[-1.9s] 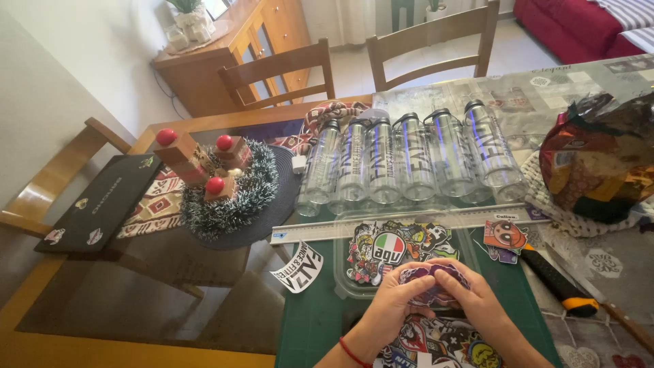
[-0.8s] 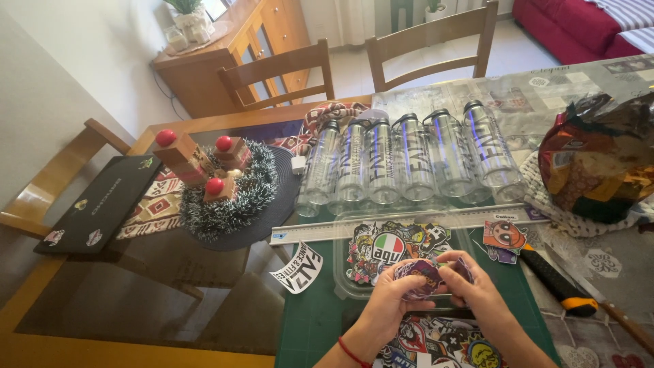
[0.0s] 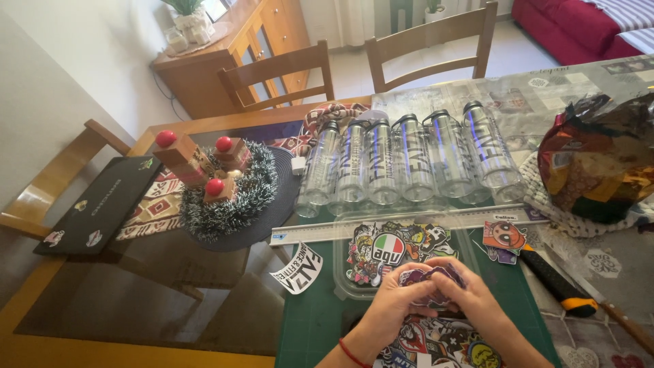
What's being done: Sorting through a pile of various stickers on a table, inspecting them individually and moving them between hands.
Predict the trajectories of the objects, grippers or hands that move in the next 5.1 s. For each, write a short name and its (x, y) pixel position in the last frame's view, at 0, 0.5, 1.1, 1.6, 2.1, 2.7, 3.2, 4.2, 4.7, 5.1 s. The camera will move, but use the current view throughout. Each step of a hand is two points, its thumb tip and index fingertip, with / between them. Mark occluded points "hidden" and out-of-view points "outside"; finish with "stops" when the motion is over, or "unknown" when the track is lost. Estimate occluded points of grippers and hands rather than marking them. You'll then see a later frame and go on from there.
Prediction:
stack of purple stickers: (430, 284) (426, 283) (419, 280) (423, 281) (428, 280) (417, 279) (417, 282) (428, 284) stops
left hand: (436, 281)/(434, 274) (426, 272)/(427, 266) (421, 278)/(429, 263) (433, 279)/(434, 271) (430, 279)/(427, 268) (414, 269)/(422, 258) (422, 272)/(426, 264) (435, 281)/(434, 273) (433, 276)/(434, 272) (426, 272)/(432, 269)
right hand: (435, 275)/(424, 268) (451, 263)/(434, 257) (450, 264)/(442, 261) (433, 278)/(427, 266) (437, 273)/(428, 266) (454, 263)/(436, 255) (461, 254)/(441, 266) (434, 274)/(425, 270) (435, 276)/(420, 270) (432, 283)/(419, 267)

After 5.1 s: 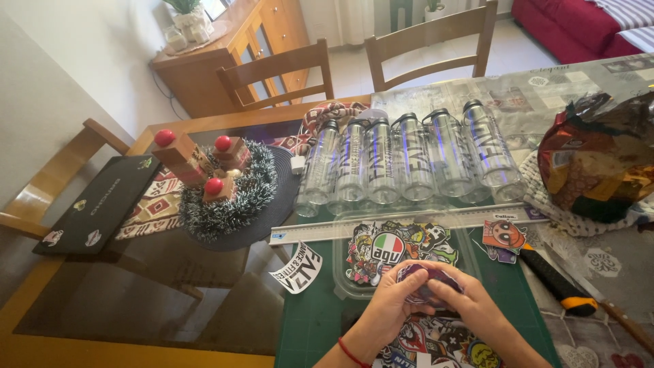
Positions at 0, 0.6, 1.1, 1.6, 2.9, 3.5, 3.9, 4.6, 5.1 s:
stack of purple stickers: (430, 283) (417, 278) (429, 283) (430, 283) (420, 283) (422, 281) (433, 283) (427, 283) (416, 283)
right hand: (433, 283)/(419, 267) (459, 266)/(449, 269) (433, 277)/(425, 266) (450, 266)/(433, 257) (451, 265)/(444, 257) (431, 283)/(430, 261) (440, 270)/(431, 269) (449, 263)/(429, 263) (456, 262)/(450, 261)

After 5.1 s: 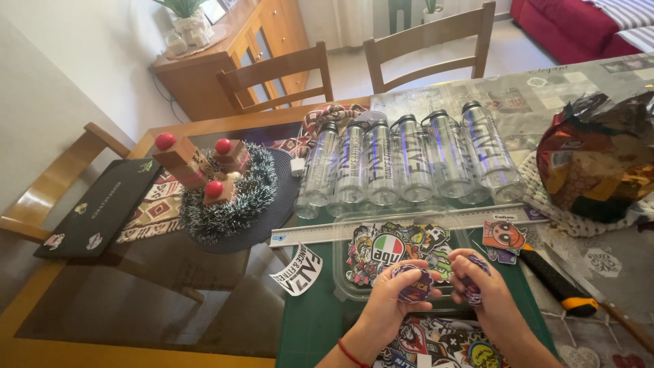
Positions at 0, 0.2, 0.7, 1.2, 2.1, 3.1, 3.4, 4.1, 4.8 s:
stack of purple stickers: (416, 284) (421, 283) (420, 282) (426, 280) (416, 281) (425, 282) (433, 285) (436, 285) (421, 282)
left hand: (420, 271)/(427, 266) (426, 273)/(430, 268) (428, 274)/(431, 272) (427, 277)/(429, 268) (423, 271)/(426, 265) (437, 282)/(433, 276) (431, 276)/(434, 272) (429, 282)/(438, 268) (424, 275)/(427, 267)
right hand: (455, 262)/(449, 262) (440, 274)/(437, 267) (427, 283)/(427, 268) (431, 279)/(426, 265) (460, 264)/(451, 251) (433, 278)/(426, 270) (442, 270)/(433, 268) (446, 267)/(432, 265) (465, 256)/(452, 258)

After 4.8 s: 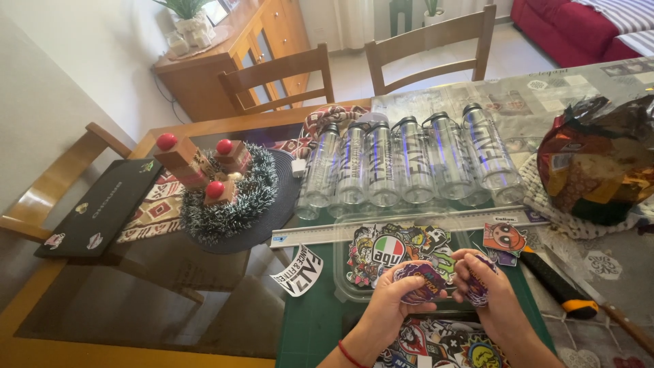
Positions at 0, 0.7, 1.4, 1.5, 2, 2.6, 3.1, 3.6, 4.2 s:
left hand: (425, 276)/(428, 268) (429, 278)/(428, 269) (418, 268)/(425, 266) (415, 274)/(423, 262) (429, 280)/(430, 268) (436, 286)/(436, 275) (436, 283)/(438, 272) (428, 277)/(431, 268) (437, 285)/(437, 278)
right hand: (466, 258)/(453, 260) (444, 273)/(446, 280) (459, 267)/(445, 257) (457, 269)/(447, 260) (448, 270)/(442, 264) (435, 278)/(429, 272) (439, 278)/(426, 273) (463, 265)/(447, 253) (433, 281)/(424, 272)

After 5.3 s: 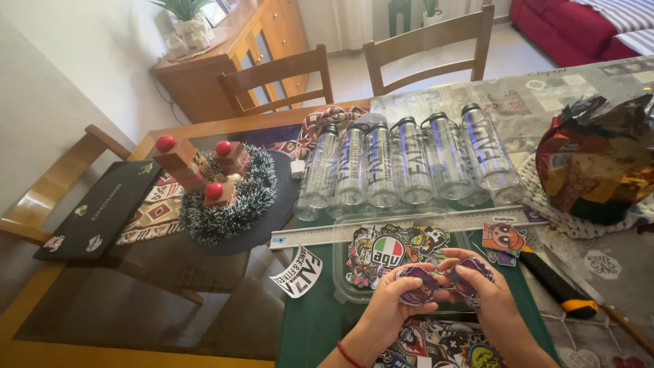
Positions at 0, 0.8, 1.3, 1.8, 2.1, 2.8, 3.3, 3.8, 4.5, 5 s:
stack of purple stickers: (418, 286) (421, 284) (430, 284) (419, 284) (418, 284) (429, 286) (431, 284) (434, 286) (415, 286) (416, 286)
left hand: (423, 279)/(434, 268) (427, 279)/(425, 271) (428, 280)/(432, 272) (424, 276)/(429, 270) (427, 279)/(424, 273) (431, 281)/(425, 279) (423, 272)/(425, 279) (432, 282)/(433, 277) (416, 283)/(429, 264) (425, 282)/(434, 270)
right hand: (459, 267)/(445, 256) (423, 291)/(424, 266) (435, 279)/(429, 278) (454, 268)/(444, 249) (447, 268)/(441, 268) (421, 293)/(420, 272) (428, 287)/(424, 274) (441, 278)/(432, 275) (456, 265)/(449, 260) (449, 267)/(456, 274)

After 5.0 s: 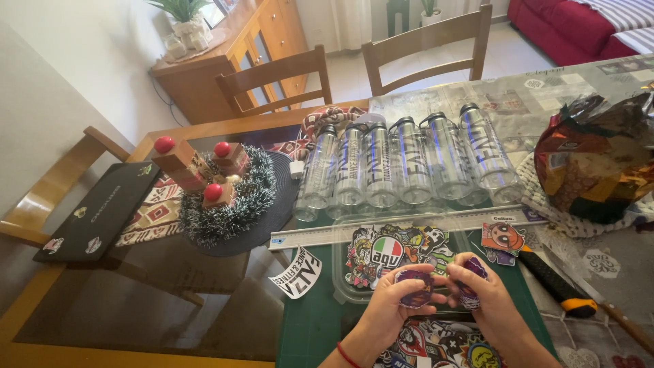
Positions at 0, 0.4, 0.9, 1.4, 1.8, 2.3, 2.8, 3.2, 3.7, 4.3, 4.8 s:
stack of purple stickers: (416, 286) (425, 285) (429, 287) (431, 291) (436, 292) (414, 289) (422, 286) (426, 285) (433, 287) (427, 286) (414, 286)
left hand: (425, 282)/(433, 270) (433, 284)/(436, 275) (438, 287)/(434, 284) (433, 283)/(437, 280) (432, 282)/(444, 273) (421, 274)/(433, 268) (427, 282)/(435, 267) (434, 283)/(435, 273) (431, 280)/(433, 273) (422, 276)/(433, 269) (420, 277)/(429, 267)
right hand: (449, 267)/(456, 274) (438, 281)/(434, 271) (433, 284)/(425, 278) (435, 280)/(427, 277) (445, 273)/(434, 270) (457, 262)/(449, 261) (440, 274)/(441, 257) (436, 279)/(431, 259) (444, 274)/(439, 265) (449, 270)/(433, 265) (459, 261)/(448, 258)

